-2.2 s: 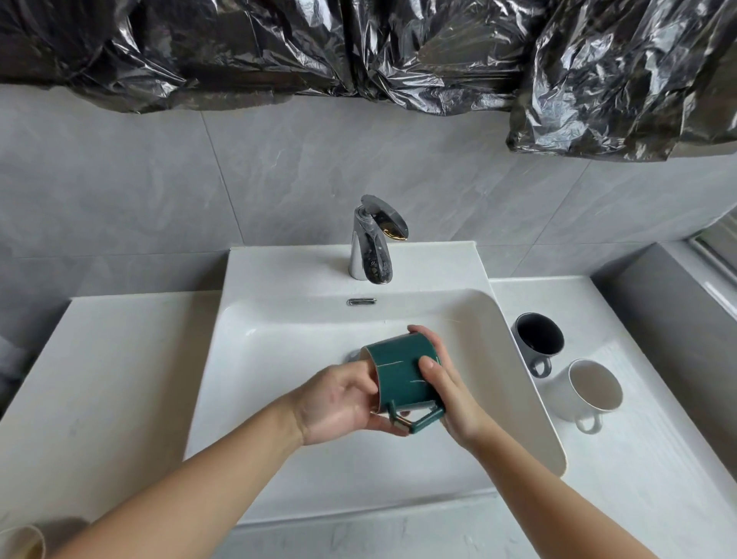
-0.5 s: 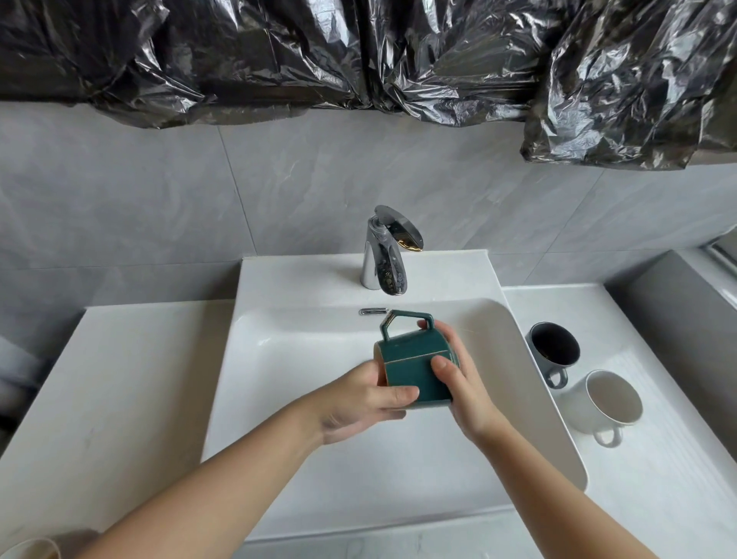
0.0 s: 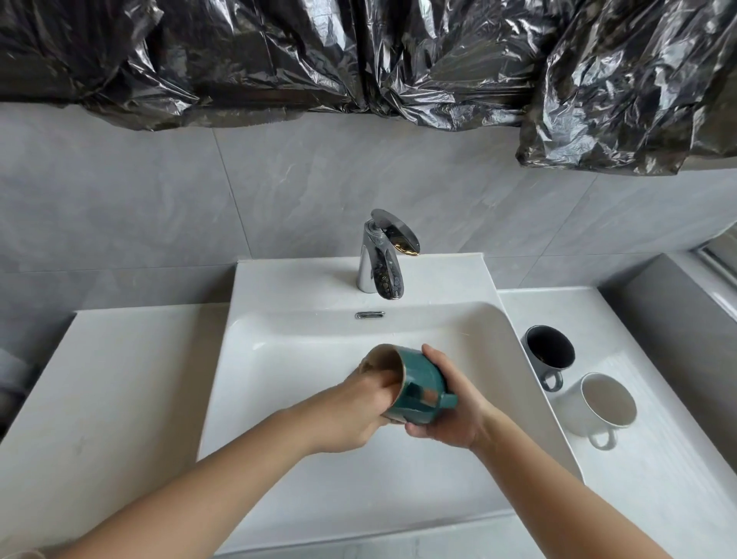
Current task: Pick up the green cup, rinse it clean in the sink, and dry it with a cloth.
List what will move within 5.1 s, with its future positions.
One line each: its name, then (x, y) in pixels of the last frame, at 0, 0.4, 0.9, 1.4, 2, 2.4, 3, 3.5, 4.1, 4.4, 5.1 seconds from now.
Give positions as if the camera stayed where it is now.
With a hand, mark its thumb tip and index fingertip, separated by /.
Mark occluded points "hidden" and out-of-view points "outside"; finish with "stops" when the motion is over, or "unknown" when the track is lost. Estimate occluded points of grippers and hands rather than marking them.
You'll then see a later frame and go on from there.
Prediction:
green mug: (409, 384) (404, 379) (400, 370) (396, 369) (406, 383) (404, 387) (397, 385) (399, 390) (408, 374) (425, 383) (410, 387)
gray cloth: hidden hidden hidden hidden hidden hidden hidden hidden (356, 379) (328, 374) (346, 365)
left hand: (395, 405)/(424, 383) (406, 422)/(431, 379) (397, 397)/(417, 366) (397, 392)/(409, 366) (390, 413)/(404, 394) (402, 421)/(422, 379) (396, 417)/(413, 390) (381, 422)/(408, 401) (386, 380)/(388, 363) (303, 352)/(317, 351) (364, 384)/(355, 324)
right hand: (416, 348)/(390, 376) (415, 366)/(405, 339) (412, 338)/(383, 353) (404, 365)/(405, 332) (415, 346)/(385, 360) (415, 362)/(396, 360) (420, 344)/(387, 354) (393, 358)/(381, 372) (409, 380)/(418, 334) (453, 375)/(399, 357) (412, 354)/(358, 367)

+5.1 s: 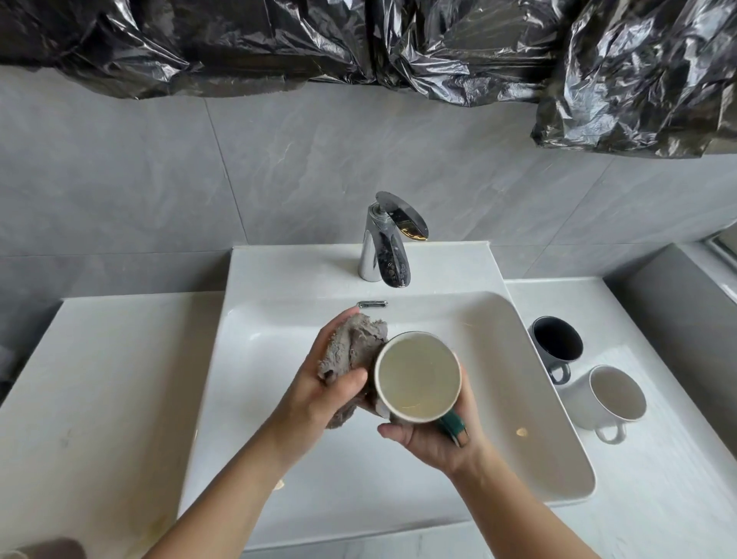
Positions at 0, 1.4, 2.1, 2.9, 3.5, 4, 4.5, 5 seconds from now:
green mug: (418, 380) (391, 371) (400, 385) (404, 383) (405, 368) (395, 374) (401, 370) (388, 369)
gray cloth: (350, 357) (340, 353) (365, 362) (378, 339) (371, 340) (363, 445) (352, 357) (351, 356)
left hand: (370, 378)/(360, 314) (336, 329)/(343, 329) (400, 383)/(409, 366) (378, 341)/(391, 326) (360, 332)/(376, 314) (370, 330)/(400, 365) (380, 369)/(363, 319) (355, 343)/(363, 320)
right hand: (420, 346)/(363, 359) (415, 321)/(425, 359) (417, 334)/(430, 364) (438, 347)/(447, 370) (450, 348)/(463, 377) (442, 356)/(455, 387) (406, 380)/(405, 341) (398, 384)/(409, 337)

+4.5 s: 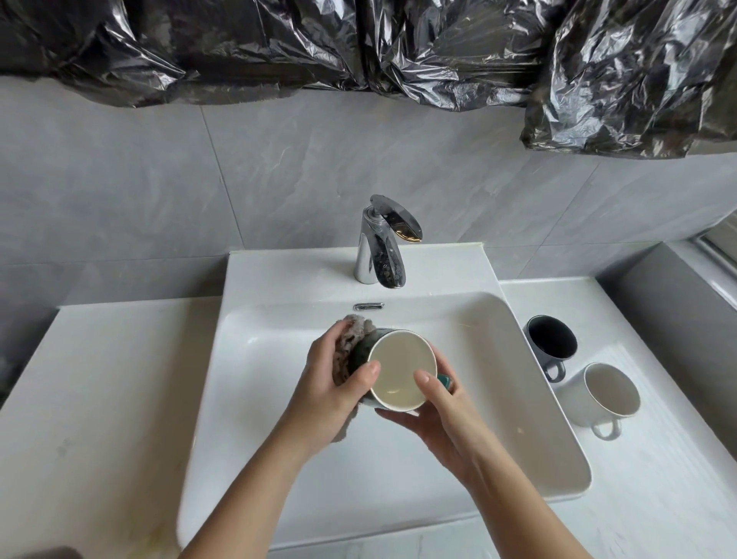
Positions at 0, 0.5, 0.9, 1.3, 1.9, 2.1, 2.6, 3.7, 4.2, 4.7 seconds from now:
green mug: (397, 369) (385, 368) (380, 373) (376, 385) (377, 373) (384, 370) (380, 380) (385, 373) (393, 366) (417, 361)
gray cloth: (349, 357) (348, 356) (355, 344) (331, 365) (334, 368) (343, 379) (344, 352) (344, 381) (333, 368) (347, 336)
left hand: (377, 368)/(359, 320) (352, 343)/(359, 320) (349, 344)/(371, 327) (365, 380)/(358, 325) (358, 366)/(341, 335) (348, 341)/(353, 325) (358, 331)/(381, 317) (368, 365)/(352, 338) (351, 333)/(346, 314) (342, 328)/(340, 313)
right hand: (402, 378)/(401, 342) (395, 383)/(405, 336) (393, 386)/(393, 338) (387, 391)/(381, 336) (386, 397)/(390, 343) (397, 383)/(399, 337) (399, 391)/(399, 335) (400, 381)/(394, 340) (410, 382)/(409, 326) (431, 376)/(429, 325)

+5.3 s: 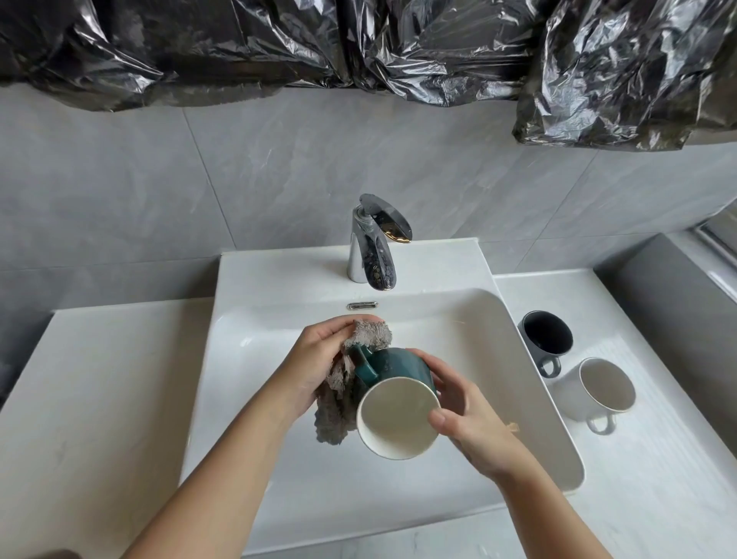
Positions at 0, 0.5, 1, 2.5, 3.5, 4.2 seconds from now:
green mug: (396, 402) (388, 400) (383, 409) (401, 381) (407, 390) (421, 362)
gray cloth: (343, 383) (326, 345) (331, 377) (357, 382) (350, 371) (364, 405)
left hand: (360, 330)/(382, 324) (327, 318)/(341, 301) (347, 337)/(366, 335) (362, 363)/(357, 339) (347, 340)/(367, 324) (367, 340)/(364, 382)
right hand: (417, 410)/(400, 358) (402, 414)/(396, 353) (393, 435)/(393, 361) (383, 370)/(395, 364) (422, 398)/(395, 363) (430, 371)/(417, 336)

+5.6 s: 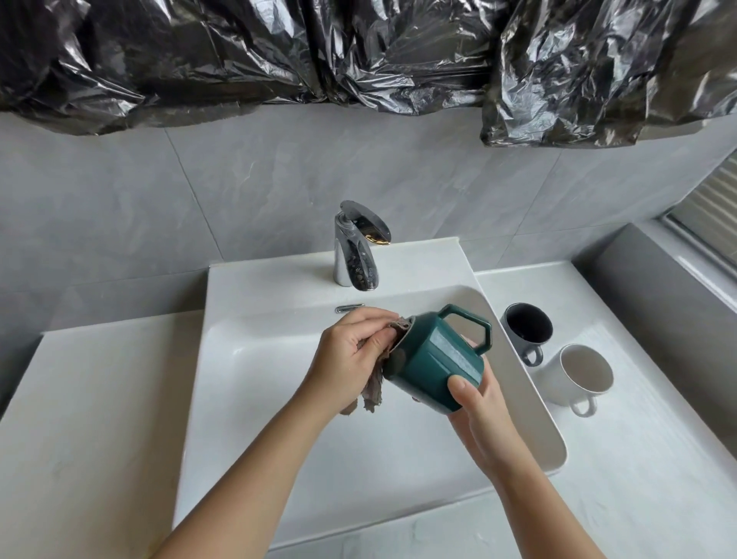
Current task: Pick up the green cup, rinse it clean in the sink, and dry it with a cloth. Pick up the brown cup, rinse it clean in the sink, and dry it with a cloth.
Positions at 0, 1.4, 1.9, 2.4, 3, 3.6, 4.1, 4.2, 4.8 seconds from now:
green mug: (435, 362) (572, 410) (558, 421) (576, 421) stops
gray cloth: (377, 371) (455, 389) (444, 393) (422, 401) (192, 422) (150, 447) stops
brown mug: outside outside outside outside outside outside outside outside (50, 542)
left hand: (387, 329)/(400, 324) (457, 350)/(462, 374) (446, 356)/(447, 378) (425, 366)/(438, 377) (178, 383)/(182, 373) (193, 424)/(181, 393) outside/(28, 535) outside/(30, 558) (105, 526)/(78, 475)
right hand: (438, 374)/(433, 336) (572, 420)/(584, 377) (550, 434)/(576, 403) (513, 403)/(514, 375) (330, 460)/(333, 443) (332, 460)/(334, 441) (331, 465)/(333, 446) stops

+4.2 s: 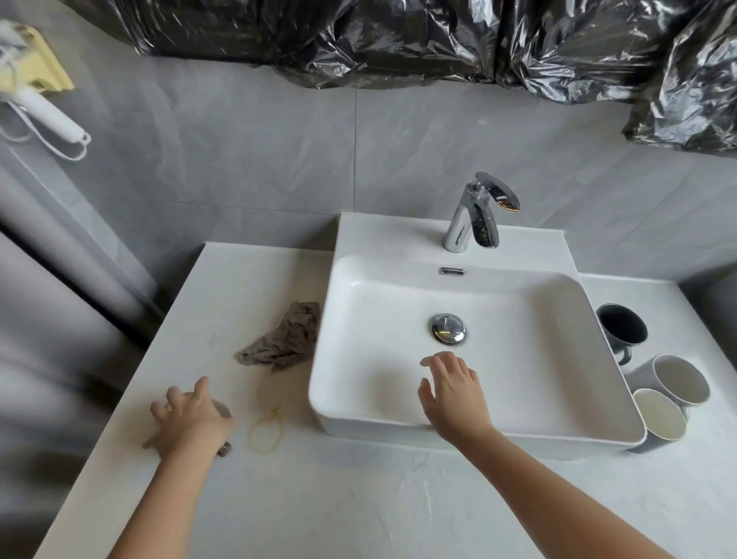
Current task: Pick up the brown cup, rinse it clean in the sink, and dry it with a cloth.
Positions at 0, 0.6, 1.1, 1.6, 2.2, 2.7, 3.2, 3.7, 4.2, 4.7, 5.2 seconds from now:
brown mug: (204, 424) (261, 353) (417, 310) (450, 305) (470, 288) (483, 284) (504, 264) (498, 249) (502, 253) (499, 262) (497, 263)
left hand: (225, 421)/(206, 383) (274, 365)/(263, 327) (414, 321)/(405, 293) (441, 308)/(429, 293) (451, 304)/(431, 282) (461, 315)/(454, 257) (499, 231)/(508, 194) (503, 182)/(498, 187) (460, 303)/(469, 301) (465, 305)/(472, 304) (446, 341)/(458, 326)
right hand: (428, 382)/(425, 374) (429, 386)/(425, 373) (424, 366)/(423, 347) (445, 347)/(446, 354) (464, 343)/(465, 342) (484, 323)/(484, 327) (493, 297)/(501, 313) (487, 287)/(497, 302) (490, 293)/(497, 308) (487, 288)/(500, 271) (491, 288)/(491, 270)

